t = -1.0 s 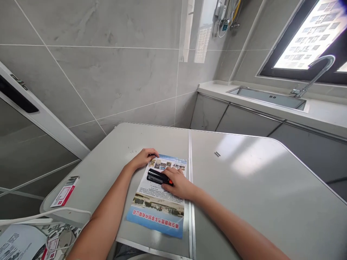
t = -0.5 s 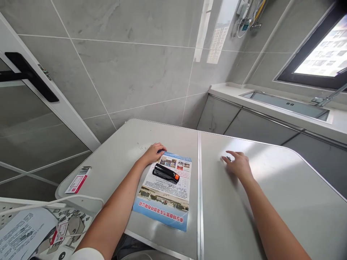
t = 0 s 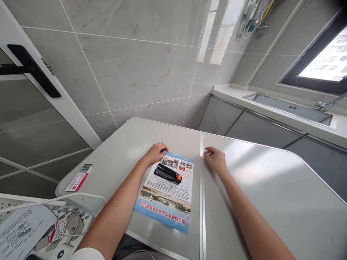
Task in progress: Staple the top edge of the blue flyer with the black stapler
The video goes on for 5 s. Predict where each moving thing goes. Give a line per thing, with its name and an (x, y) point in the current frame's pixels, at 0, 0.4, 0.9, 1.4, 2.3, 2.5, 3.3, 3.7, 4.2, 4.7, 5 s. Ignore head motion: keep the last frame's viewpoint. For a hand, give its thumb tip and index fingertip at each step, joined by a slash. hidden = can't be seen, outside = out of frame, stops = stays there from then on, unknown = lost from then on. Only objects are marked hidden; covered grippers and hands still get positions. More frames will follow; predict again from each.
blue flyer: (168, 191) (168, 191) (168, 191) (168, 191) (168, 191) (167, 187) (195, 201) (213, 204) stops
black stapler: (168, 175) (168, 175) (168, 175) (168, 175) (168, 175) (168, 175) (192, 185) (205, 190) (205, 179) stops
strip of staples: (205, 151) (174, 144) stops
left hand: (166, 152)/(169, 153) (165, 152)/(169, 153) (165, 152)/(168, 152) (166, 151)/(168, 152) (166, 149)/(165, 152) (166, 148)/(166, 152) (183, 162)/(184, 162) (190, 175)/(195, 168) (189, 173)/(195, 167) (193, 182)/(193, 174) (195, 183)/(190, 176)
right hand: (205, 154)/(204, 150) (173, 147)/(172, 143) (235, 166)/(237, 170) (244, 170)/(246, 173) (191, 188)/(191, 186) (193, 190)/(189, 190) (219, 206)/(217, 206) (229, 201)/(229, 202) (208, 185)/(204, 177) (216, 181)/(215, 179) (220, 181)/(219, 187)

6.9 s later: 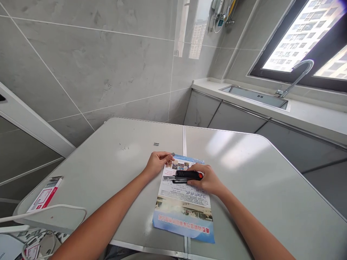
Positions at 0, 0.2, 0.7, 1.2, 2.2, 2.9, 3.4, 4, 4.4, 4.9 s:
black stapler: (188, 177) (187, 178) (187, 178) (187, 178) (187, 177) (193, 166) (191, 167) stops
strip of staples: (156, 144) (156, 144) (156, 144) (158, 146) (161, 151) (165, 156) (171, 160) hidden hidden hidden
strip of staples: (172, 156) (184, 165) (199, 156) (216, 154) stops
left hand: (174, 155)/(174, 158) (181, 168)/(180, 168) (168, 155)/(171, 154) (157, 151)/(161, 151) (160, 149)/(165, 151) (169, 150)/(170, 153) (175, 159)/(176, 156) (177, 167)/(179, 166) (177, 170)/(180, 169) (177, 171)/(183, 167)
right hand: (188, 182)/(187, 173) (191, 176)/(188, 169) (204, 160)/(200, 158) (217, 153)/(217, 155) (187, 181)/(186, 175) (191, 169)/(193, 165) (190, 170)/(192, 167) stops

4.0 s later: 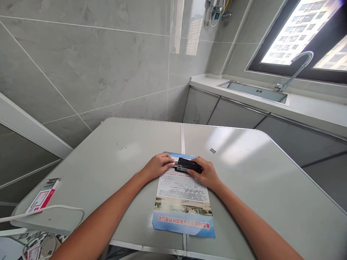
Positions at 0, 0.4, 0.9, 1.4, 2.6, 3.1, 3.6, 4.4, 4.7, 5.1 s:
blue flyer: (183, 193) (183, 193) (183, 193) (183, 193) (181, 184) (180, 189) (178, 199) stops
black stapler: (188, 166) (189, 167) (190, 166) (190, 176) (216, 162) (210, 168) (208, 170) (204, 165) stops
left hand: (174, 165)/(177, 164) (175, 168)/(178, 167) (175, 169)/(181, 165) (177, 179)/(181, 170) (174, 173)/(179, 162) (175, 178)/(181, 167) (174, 180)/(181, 170) (178, 185)/(187, 173) (178, 185)/(188, 173) unknown
right hand: (188, 169)/(189, 165) (188, 170)/(189, 165) (190, 169)/(191, 165) (191, 179)/(190, 173) (215, 164)/(216, 162) (207, 173)/(208, 170) (206, 175)/(203, 169) (201, 167)/(193, 159) stops

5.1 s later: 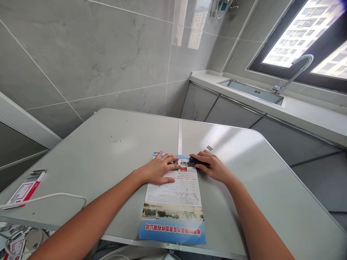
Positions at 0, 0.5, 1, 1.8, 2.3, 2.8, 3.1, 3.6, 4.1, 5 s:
blue flyer: (173, 196) (173, 196) (173, 196) (173, 196) (203, 195) (209, 194) (209, 194) (209, 194) (211, 196) (160, 192)
black stapler: (200, 162) (199, 163) (192, 162) (178, 166) (194, 179) (204, 181) (204, 181) (204, 181) (206, 181) (158, 174)
right hand: (197, 163)/(189, 156) (196, 164)/(187, 157) (196, 164)/(189, 160) (185, 171)/(188, 170) (203, 188)/(200, 179) (230, 148)/(229, 155) (224, 152)/(227, 157) (224, 152)/(226, 156) (222, 187)/(209, 173) (163, 180)/(161, 172)

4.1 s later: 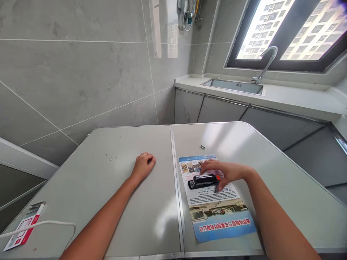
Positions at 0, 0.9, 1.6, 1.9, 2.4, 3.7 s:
blue flyer: (211, 195) (162, 201) (145, 199) stops
black stapler: (204, 181) (156, 183) (139, 180) stops
strip of staples: (202, 147) (202, 147) (197, 151) (192, 150) (144, 150) (143, 151)
left hand: (155, 158)/(153, 163) (149, 162)/(150, 165) (139, 157)/(140, 158) (139, 157)/(140, 158) (139, 158)/(138, 158) (142, 157)/(143, 159)
right hand: (217, 184)/(203, 173) (160, 189)/(157, 181) (198, 149)/(198, 146) (192, 152)/(189, 152) (146, 151)/(143, 148) (195, 148)/(197, 154)

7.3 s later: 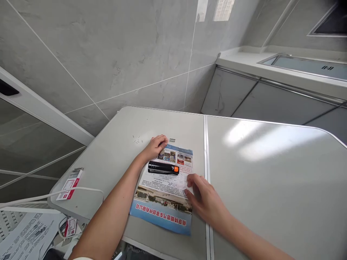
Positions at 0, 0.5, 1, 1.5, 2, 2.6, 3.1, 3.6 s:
blue flyer: (165, 188) (165, 185) (189, 193) (215, 198) (211, 190) stops
black stapler: (164, 168) (164, 168) (187, 174) (208, 177) (198, 174) (203, 172) (205, 170) (206, 170)
left hand: (168, 143)/(165, 147) (167, 142)/(166, 145) (165, 141)/(167, 140) (168, 144)/(172, 142) (167, 144)/(170, 144) (186, 168)/(192, 162) (188, 174)/(189, 167) (189, 173)/(187, 167)
right hand: (191, 188)/(189, 184) (192, 178)/(188, 178) (216, 188)/(212, 188) (240, 186)/(238, 187) (200, 175)/(194, 167) (208, 175)/(205, 170) (226, 170)/(224, 179) (225, 170)/(236, 184)

